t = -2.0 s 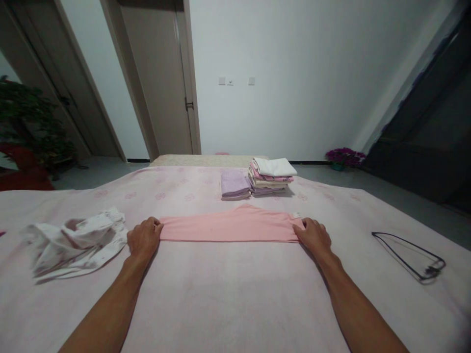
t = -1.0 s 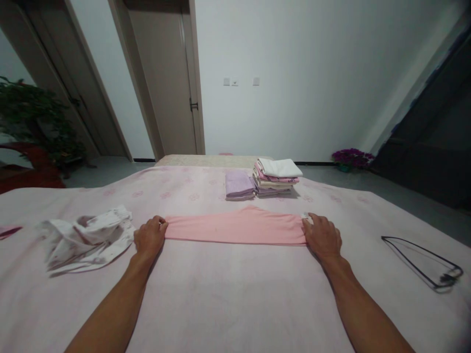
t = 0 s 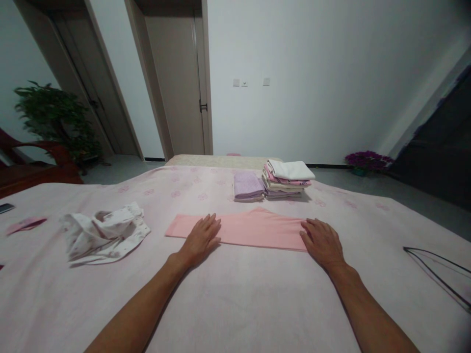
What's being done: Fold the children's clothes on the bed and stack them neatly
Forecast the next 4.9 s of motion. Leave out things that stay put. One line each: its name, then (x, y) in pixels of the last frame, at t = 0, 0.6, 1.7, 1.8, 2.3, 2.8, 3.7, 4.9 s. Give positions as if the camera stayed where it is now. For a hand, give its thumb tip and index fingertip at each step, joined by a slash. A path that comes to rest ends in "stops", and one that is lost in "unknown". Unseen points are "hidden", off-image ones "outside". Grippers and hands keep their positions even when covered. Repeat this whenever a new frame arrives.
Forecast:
pink children's pants: (244, 229) (244, 229) (244, 229) (244, 229) (242, 230) (261, 228) (274, 229) (277, 231)
left hand: (218, 238)/(220, 224) (194, 229)/(193, 216) (176, 221)/(175, 217) (176, 221)/(171, 219) (175, 222)/(169, 227) (228, 222)/(227, 223) (236, 236)/(238, 230) (247, 243)/(255, 236)
right hand: (305, 232)/(302, 225) (306, 231)/(303, 223) (294, 231)/(294, 223) (294, 231)/(294, 223) (297, 232)/(294, 225) (266, 234)/(262, 225) (238, 223)/(240, 206) (310, 229)/(308, 216)

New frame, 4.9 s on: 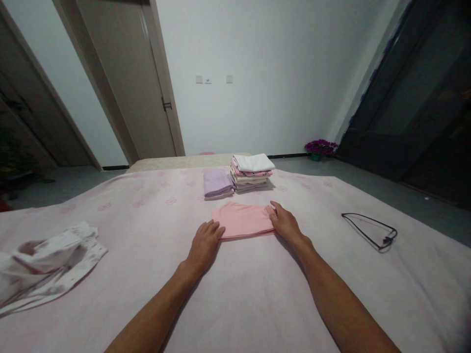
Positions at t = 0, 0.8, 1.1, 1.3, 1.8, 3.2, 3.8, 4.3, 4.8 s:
pink children's pants: (244, 221) (246, 221) (246, 221) (244, 222) (244, 221) (205, 230) (205, 230) (205, 230) (196, 231)
left hand: (217, 238)/(225, 230) (214, 239)/(220, 232) (212, 219)/(208, 222) (212, 217)/(211, 219) (213, 216)/(209, 207) (192, 235)/(191, 221) (204, 222)/(207, 214) (197, 216)/(197, 208) (164, 227)/(157, 232)
right hand: (272, 213)/(270, 202) (276, 216)/(284, 204) (274, 216)/(283, 214) (274, 217)/(279, 211) (270, 214)/(280, 203) (217, 229)/(221, 214) (221, 228)/(220, 216) (223, 227)/(226, 213) (211, 233)/(213, 216)

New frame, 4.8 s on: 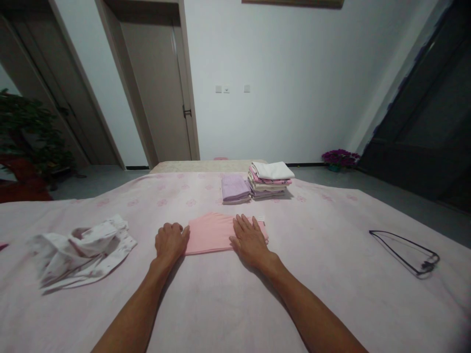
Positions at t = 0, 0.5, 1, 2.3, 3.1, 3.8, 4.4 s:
pink children's pants: (219, 234) (218, 232) (240, 227) (246, 230) (246, 229) (241, 229) (232, 170)
left hand: (188, 228)/(180, 232) (192, 228)/(189, 235) (233, 223)/(234, 220) (231, 248)/(241, 233) (245, 252)/(246, 233) (208, 223)/(209, 217) (204, 226)/(205, 218)
right hand: (232, 238)/(234, 221) (219, 248)/(217, 233) (234, 227)/(231, 221) (264, 231)/(254, 221) (254, 226)/(264, 219) (251, 222)/(252, 210) (239, 170)/(240, 166)

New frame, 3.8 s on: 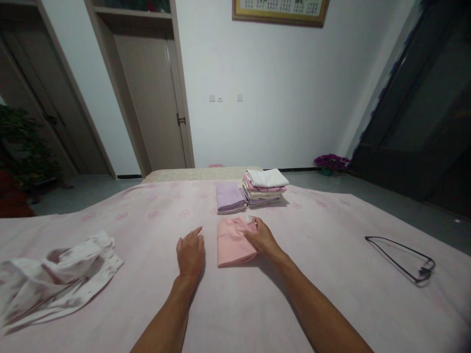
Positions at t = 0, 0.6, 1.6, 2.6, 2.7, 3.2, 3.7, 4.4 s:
pink children's pants: (236, 241) (226, 178) (225, 192) (227, 189) (227, 189) (226, 189) (223, 185) (223, 185)
right hand: (246, 233)/(247, 219) (233, 178)/(234, 174) (227, 188)/(228, 179) (240, 196)/(234, 194) unknown

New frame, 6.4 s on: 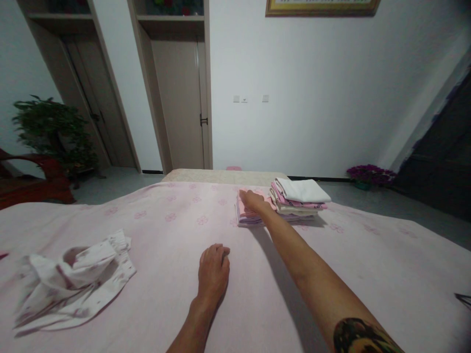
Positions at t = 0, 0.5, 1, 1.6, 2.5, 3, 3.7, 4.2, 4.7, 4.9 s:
white patterned children's pants: (75, 278) (75, 278) (75, 278) (75, 278) (75, 278) (75, 278) (75, 278) (75, 278) (79, 272) (85, 274)
left hand: (222, 259)/(228, 254) (250, 225)/(251, 209) (248, 233)/(256, 220) (245, 236)/(254, 218) (228, 244)/(227, 230) (227, 248)/(225, 235) (213, 279)/(214, 259) (139, 266)/(135, 247) (109, 272)/(105, 262) (129, 258)/(128, 250)
right hand: (244, 201)/(242, 195) (247, 196)/(244, 191) (239, 192)/(241, 192) (244, 187)/(243, 186) (255, 206)/(252, 199) (270, 217)/(268, 206) (279, 269)/(278, 253) (282, 267)/(278, 253) (286, 268)/(281, 256) (287, 268)/(281, 256)

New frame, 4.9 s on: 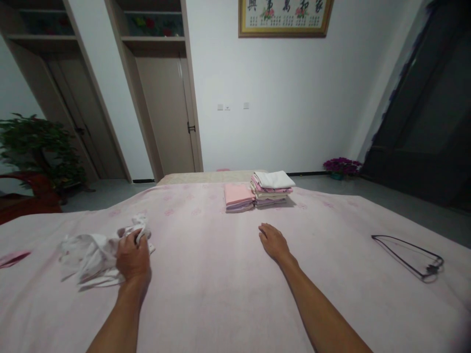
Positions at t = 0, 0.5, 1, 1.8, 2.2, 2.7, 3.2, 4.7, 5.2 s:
white patterned children's pants: (107, 255) (189, 250) (190, 249) (225, 266) (218, 256) (238, 251) (237, 252) (237, 259) (238, 257)
left hand: (144, 235)/(142, 231) (224, 262)/(232, 257) (198, 246)/(197, 242) (220, 242)/(218, 247) (189, 229)/(189, 230) (185, 233)/(183, 236) (170, 216)/(165, 217) (180, 219)/(174, 218) (175, 205)/(174, 204)
right hand: (262, 234)/(259, 228) (263, 236)/(258, 232) (253, 239)/(248, 237) (242, 247)/(237, 230) (255, 236)/(252, 231) (287, 224)/(283, 221) (283, 229)/(278, 223) (281, 226)/(282, 229) (281, 218)/(280, 220)

